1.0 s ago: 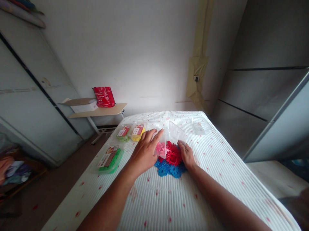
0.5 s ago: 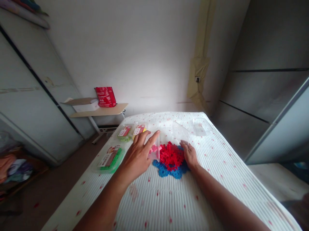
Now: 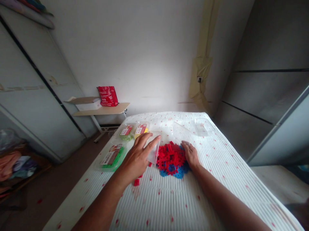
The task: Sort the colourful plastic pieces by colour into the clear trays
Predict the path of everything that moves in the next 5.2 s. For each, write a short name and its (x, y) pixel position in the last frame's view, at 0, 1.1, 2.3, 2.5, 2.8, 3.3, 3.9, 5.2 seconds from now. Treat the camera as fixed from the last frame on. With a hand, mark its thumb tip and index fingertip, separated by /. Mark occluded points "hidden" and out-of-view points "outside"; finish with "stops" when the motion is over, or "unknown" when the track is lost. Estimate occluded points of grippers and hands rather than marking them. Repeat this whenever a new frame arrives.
clear plastic tray: (152, 149) (138, 133) (136, 136) (142, 134) (160, 135) (174, 128) (187, 125) (186, 128)
bunch of red plastic pieces: (170, 157) (170, 157) (170, 157) (170, 157) (170, 157) (170, 157) (170, 157) (172, 165)
left hand: (142, 156)/(160, 137) (141, 140)/(119, 123) (137, 145)/(115, 136) (146, 142)/(126, 132) (156, 142)/(144, 130) (151, 143)/(146, 135) (138, 163)/(140, 159) (163, 160)/(163, 153)
right hand: (183, 143)/(181, 142) (189, 140)/(188, 137) (162, 125)/(162, 125) (165, 131)/(161, 124) (178, 138)/(172, 132) (181, 137)/(181, 139) (185, 130)/(183, 131) (165, 146)/(164, 146)

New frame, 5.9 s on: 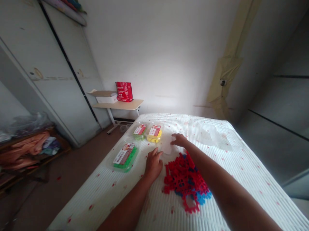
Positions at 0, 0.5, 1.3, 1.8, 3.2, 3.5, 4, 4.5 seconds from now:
clear lid with white label: (167, 144) (159, 155) (156, 161) stops
clear plastic tray: (126, 158) (126, 158) (126, 158) (125, 160) (185, 157) (182, 157) (180, 153) (185, 153)
clear lid with long label: (125, 153) (125, 153) (125, 153) (123, 154) (185, 147) (183, 149) (187, 146) (195, 145)
bunch of green plastic gears: (127, 159) (127, 159) (127, 159) (126, 160) (184, 160) (179, 157) (176, 153) (183, 152)
left hand: (158, 161)/(162, 153) (149, 170)/(154, 160) (131, 165)/(120, 151) (124, 162)/(119, 156) (174, 154)/(163, 137) (174, 152)/(164, 137) (176, 158)/(164, 139) (185, 162)/(182, 136)
right hand: (171, 143)/(172, 135) (167, 150)/(165, 143) (189, 149)/(185, 143) (208, 163)/(205, 159) (201, 157)/(200, 152) (197, 160)/(195, 154) (204, 151)/(201, 150) (206, 152)/(202, 151)

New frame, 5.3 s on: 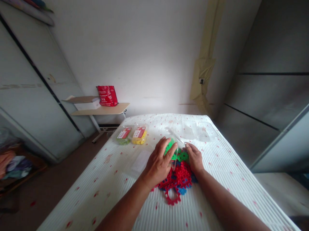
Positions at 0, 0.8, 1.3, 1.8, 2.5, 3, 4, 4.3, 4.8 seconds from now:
clear plastic tray: (168, 153) (157, 156) (154, 150) (161, 134) (172, 129) (171, 129) (172, 129) (172, 130) (173, 131)
clear lid with long label: (177, 138) (176, 138) (178, 138) (189, 127) (198, 122) (197, 123) (189, 127) (177, 131) (136, 153)
left hand: (167, 159)/(177, 145) (156, 163)/(163, 152) (155, 159)/(147, 142) (162, 135)/(153, 125) (171, 135)/(167, 133) (169, 137)/(168, 136) (173, 136)/(172, 134) (165, 139)/(165, 133) (125, 153)/(125, 146)
right hand: (186, 145)/(184, 145) (187, 145)/(185, 145) (188, 145)/(185, 144) (203, 137)/(200, 136) (213, 134)/(210, 134) (212, 134)/(210, 134) (207, 135)/(202, 137) (196, 137)/(191, 141) (144, 166)/(145, 164)

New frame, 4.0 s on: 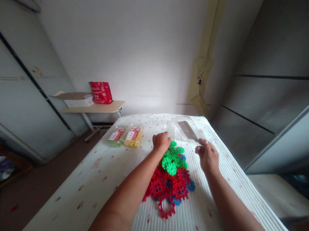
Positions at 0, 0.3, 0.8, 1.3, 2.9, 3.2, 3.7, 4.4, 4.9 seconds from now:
clear lid with white label: (129, 170) (129, 170) (129, 170) (129, 170) (129, 172) (129, 172) (112, 179) (89, 187) (81, 193)
clear lid with long label: (187, 130) (173, 135) (119, 164) (122, 169) (127, 171) (128, 171) (111, 178) (89, 186) (81, 192)
left hand: (170, 139)/(168, 136) (161, 143)/(161, 136) (116, 159)/(117, 150) (115, 163)/(121, 157) (130, 165)/(129, 162) (131, 164)/(129, 161) unknown
right hand: (206, 140)/(201, 141) (195, 143)/(189, 146) (136, 175)/(138, 171) (132, 183)/(143, 164) (131, 188)/(139, 171) (133, 187)/(139, 170) (130, 195)/(132, 179) (134, 146)/(133, 145) (134, 145)/(133, 145)

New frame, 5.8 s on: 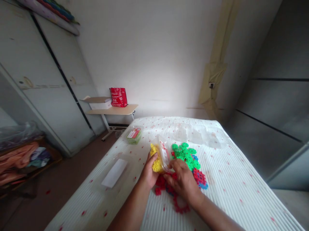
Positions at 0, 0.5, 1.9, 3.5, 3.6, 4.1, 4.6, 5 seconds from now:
clear plastic tray: (157, 158) (160, 160) (161, 161) (163, 155) (162, 157) (153, 148) (167, 150) (160, 145)
clear lid with red and white label: (164, 154) (167, 156) (180, 155) (186, 146) (185, 146) (189, 144) (175, 146) (163, 138)
bunch of yellow plastic gears: (155, 158) (159, 161) (161, 161) (171, 167) (170, 168) (167, 168) stops
left hand: (157, 154)/(159, 148) (161, 157)/(159, 149) (156, 158)/(156, 149) (162, 153)/(154, 140) (161, 156)/(154, 140) (152, 146)/(147, 137) (157, 145)/(154, 141) (156, 143)/(155, 141)
right hand: (168, 172)/(169, 171) (168, 175)/(172, 176) (184, 161)/(177, 154) (187, 156)/(185, 158) (187, 156)/(185, 157) (189, 154)/(186, 155) (179, 154)/(175, 145) (173, 146)/(169, 138)

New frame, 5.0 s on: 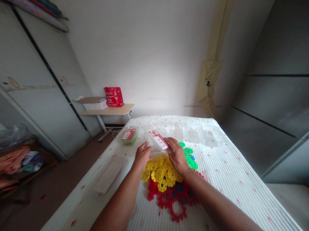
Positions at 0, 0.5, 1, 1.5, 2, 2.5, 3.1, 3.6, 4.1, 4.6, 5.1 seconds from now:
clear plastic tray: (155, 146) (159, 132) (162, 131) stops
clear lid with red and white label: (158, 139) (203, 125) (180, 131) (130, 147) (105, 176) (108, 176) stops
clear plastic tray: (129, 137) (129, 137) (129, 137) (129, 137) (129, 137) (129, 137) (130, 139) (151, 156) (162, 157) (167, 160) (168, 159)
clear lid with red and white label: (129, 134) (129, 134) (129, 134) (129, 134) (129, 134) (129, 134) (132, 134) (156, 149) (170, 154) (180, 156) (184, 150)
bunch of lime green plastic pieces: (129, 140) (129, 140) (129, 140) (129, 140) (129, 140) (129, 140) (130, 141) (150, 157) (161, 155) (166, 159) (169, 160)
left hand: (151, 144)/(151, 142) (154, 132)/(156, 133) (154, 130)/(153, 129) (122, 147)/(125, 143) (91, 175)/(95, 177) (89, 175)/(92, 174) (103, 165)/(108, 162) (145, 152)/(156, 150) (166, 159)/(160, 147) (171, 161)/(163, 147) (172, 157)/(165, 145)
right hand: (169, 147)/(164, 138) (199, 136)/(197, 133) (183, 141)/(184, 143) (144, 144)/(145, 138) (124, 164)/(122, 160) (129, 144)/(128, 142) (135, 142)/(135, 140) (165, 171)/(162, 164) (178, 174)/(178, 176) (185, 169)/(182, 165) (192, 161)/(197, 164)

